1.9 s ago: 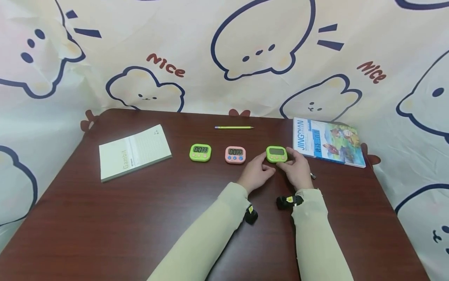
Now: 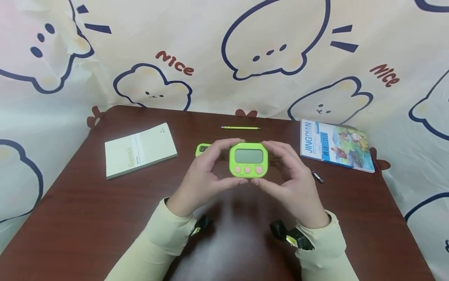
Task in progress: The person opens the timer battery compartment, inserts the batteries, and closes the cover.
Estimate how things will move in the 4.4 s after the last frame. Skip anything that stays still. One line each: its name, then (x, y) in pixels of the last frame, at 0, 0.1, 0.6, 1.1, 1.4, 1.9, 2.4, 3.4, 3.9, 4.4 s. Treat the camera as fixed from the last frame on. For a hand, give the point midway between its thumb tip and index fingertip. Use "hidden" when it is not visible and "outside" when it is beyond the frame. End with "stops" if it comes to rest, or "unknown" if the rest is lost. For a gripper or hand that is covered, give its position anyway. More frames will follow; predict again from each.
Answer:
green digital timer: (248, 160) (249, 161) (253, 165) (252, 171) (250, 171) (242, 161) (243, 162) (249, 168) (255, 174) (253, 174)
green battery cover: hidden hidden hidden hidden hidden (243, 156) (245, 154) (252, 156) (257, 163) (259, 158)
left hand: (240, 162) (241, 164) (243, 168) (241, 170) (239, 173) (231, 163) (233, 163) (243, 169) (249, 176) (248, 175)

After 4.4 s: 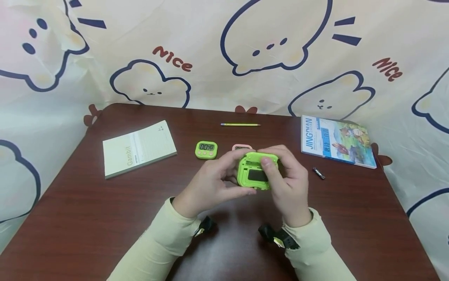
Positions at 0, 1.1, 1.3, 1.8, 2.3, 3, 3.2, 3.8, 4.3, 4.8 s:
green digital timer: (255, 173) (239, 156) (238, 156) (235, 155) (233, 154) stops
green battery cover: (261, 157) (272, 162) (269, 171) (265, 190) stops
left hand: (249, 174) (232, 159) (230, 159) (228, 158) (225, 156) stops
right hand: (255, 156) (276, 160) (272, 171) (269, 187) (268, 189) (268, 191) (272, 188) (302, 175) (312, 172) (309, 170)

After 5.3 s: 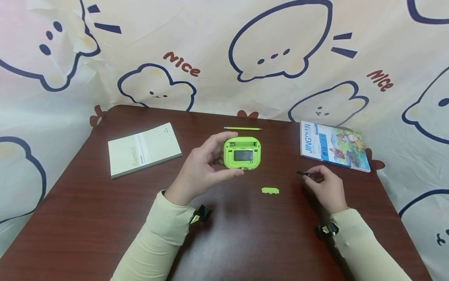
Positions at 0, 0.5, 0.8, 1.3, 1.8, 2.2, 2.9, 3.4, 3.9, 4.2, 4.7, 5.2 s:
green digital timer: (242, 153) (242, 153) (243, 152) (251, 159) (256, 165) (255, 164) (257, 168) (258, 168) (257, 164) stops
black AAA battery: (304, 173) (290, 161) (285, 152) (275, 150) (259, 155) (259, 155) (260, 158) (259, 160) (258, 156) (257, 154) stops
left hand: (235, 155) (235, 155) (235, 155) (244, 161) (250, 166) (249, 165) (249, 169) (251, 171) (251, 168) (249, 166) stops
right hand: (301, 175) (289, 163) (287, 154) (282, 152) (266, 159) (268, 155) (267, 159) (267, 158) (266, 156) (268, 159) (270, 184) (269, 196)

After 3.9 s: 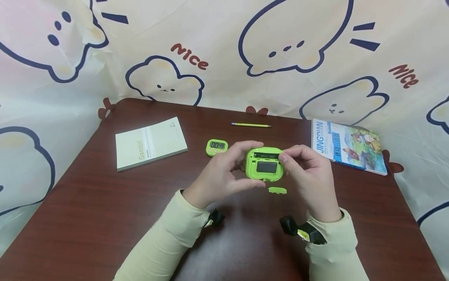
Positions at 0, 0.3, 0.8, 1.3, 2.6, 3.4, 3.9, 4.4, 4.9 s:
green battery cover: (278, 190) (278, 190) (278, 190) (277, 192) (274, 179) (268, 153) (265, 156) (263, 150) (265, 153)
right hand: (275, 155) (277, 158) (277, 184) (277, 196) (269, 176) (280, 153) (272, 157) (262, 166) (260, 167)

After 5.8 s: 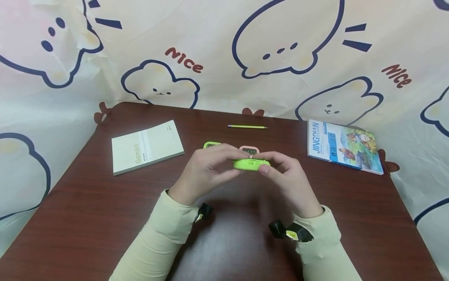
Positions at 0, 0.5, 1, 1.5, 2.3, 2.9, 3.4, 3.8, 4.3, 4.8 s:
green digital timer: (251, 165) (249, 163) (251, 167) (253, 168) (251, 164) (258, 157) (272, 145) (281, 143) (289, 150) (289, 157)
left hand: (242, 165) (239, 163) (243, 163) (247, 171) (243, 165) (245, 158) (259, 147) (268, 145) (276, 150) (277, 157)
right hand: (252, 161) (253, 162) (253, 163) (258, 157) (248, 166) (258, 157) (275, 148) (283, 145) (290, 151) (290, 159)

